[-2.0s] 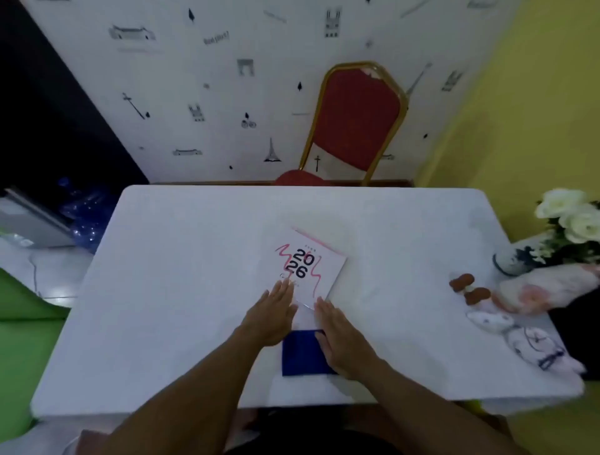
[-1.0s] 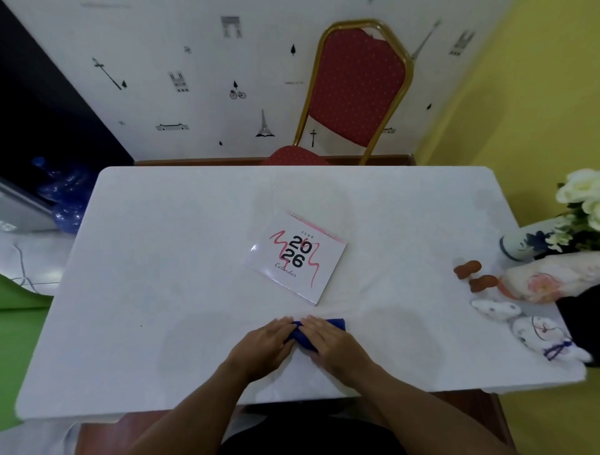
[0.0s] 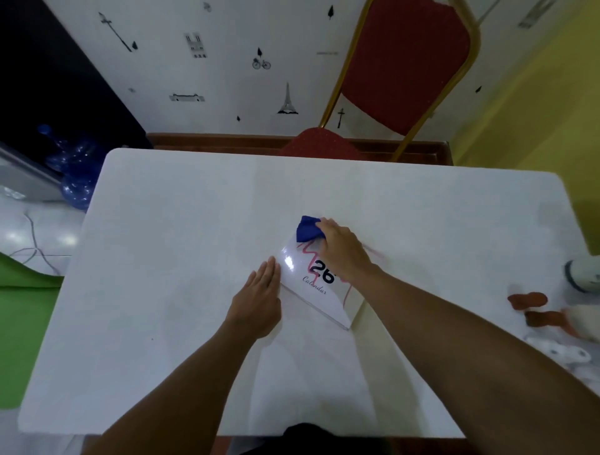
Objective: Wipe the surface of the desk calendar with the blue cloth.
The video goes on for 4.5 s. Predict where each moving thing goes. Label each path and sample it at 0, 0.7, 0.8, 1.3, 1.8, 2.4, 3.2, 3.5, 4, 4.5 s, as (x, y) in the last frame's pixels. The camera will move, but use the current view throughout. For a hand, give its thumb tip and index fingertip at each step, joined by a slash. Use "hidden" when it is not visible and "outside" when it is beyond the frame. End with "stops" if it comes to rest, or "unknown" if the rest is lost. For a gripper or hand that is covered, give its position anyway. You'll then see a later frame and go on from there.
blue cloth: (317, 231) (319, 254) (320, 264) (331, 273) (332, 284) (343, 247) (350, 249) (341, 301) (347, 251) (335, 324)
right hand: (328, 238)/(321, 225) (311, 270)/(299, 247) (313, 279)/(299, 256) (331, 280)/(310, 261) (333, 298)/(310, 276) (344, 260)/(327, 236) (353, 265)/(333, 238) (345, 319)/(322, 294) (351, 264)/(329, 238) (341, 336)/(319, 314)

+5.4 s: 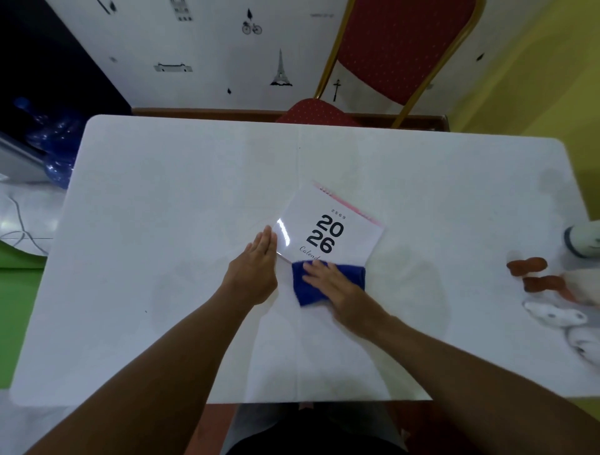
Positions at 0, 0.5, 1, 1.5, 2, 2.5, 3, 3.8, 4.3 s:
blue cloth: (328, 282) (322, 201) (322, 269) (353, 222) (330, 296) (328, 211) (325, 255) (329, 210) (327, 287)
right hand: (335, 292)/(311, 272) (336, 216)/(317, 188) (323, 282)/(299, 261) (357, 235)/(339, 209) (340, 309)/(318, 284) (331, 219)/(314, 193) (330, 266)/(305, 239) (334, 220)/(313, 190) (338, 293)/(316, 271)

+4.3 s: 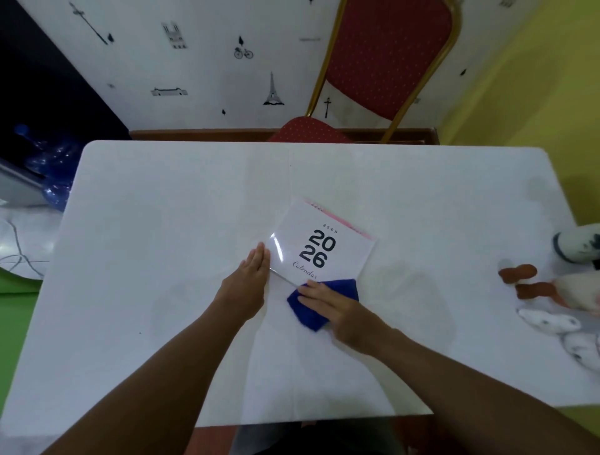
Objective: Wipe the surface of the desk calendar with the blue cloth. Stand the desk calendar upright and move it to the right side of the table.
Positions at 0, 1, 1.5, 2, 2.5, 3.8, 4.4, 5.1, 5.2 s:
blue cloth: (322, 301) (311, 308) (310, 237) (313, 303) (326, 331) (332, 360) stops
white 2026 desk calendar: (320, 250) (320, 250) (320, 250) (320, 250) (320, 250) (320, 253) (317, 253) (328, 215) (329, 218)
left hand: (255, 283)/(265, 245) (255, 284)/(264, 244) (258, 283)/(264, 244) (259, 272)/(266, 245) (313, 342)/(313, 326) (284, 274)/(281, 248) (270, 255)/(277, 249) (283, 233)/(277, 211) (284, 244)/(278, 220)
right hand: (332, 308)/(310, 286) (325, 309)/(310, 287) (310, 255)/(292, 223) (323, 314)/(301, 284) (329, 336)/(318, 310) (359, 281)/(365, 280) (364, 282)/(353, 264) (370, 246)/(384, 217) (373, 252)/(387, 220)

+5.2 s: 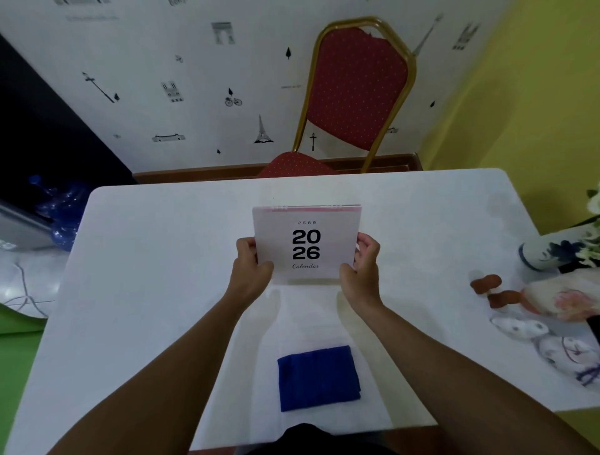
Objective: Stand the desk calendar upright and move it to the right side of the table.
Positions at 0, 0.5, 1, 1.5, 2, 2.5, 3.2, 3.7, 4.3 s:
white 2026 desk calendar: (307, 243) (308, 262) (307, 266) (307, 266) (307, 265) (307, 263) (391, 249) (477, 231) (480, 234)
left hand: (265, 268)/(259, 247) (270, 285)/(265, 257) (252, 295)/(267, 260) (251, 301)/(264, 267) (253, 304)/(262, 266) (273, 288)/(269, 246) (361, 258)/(363, 223) (445, 232)/(448, 202) (445, 230)/(447, 197)
right hand: (346, 272)/(355, 241) (341, 297)/(349, 259) (360, 298)/(344, 272) (359, 291)/(346, 272) (364, 289)/(346, 271) (353, 287)/(364, 245) (430, 283)/(439, 245) (509, 268)/(526, 236) (508, 275)/(538, 247)

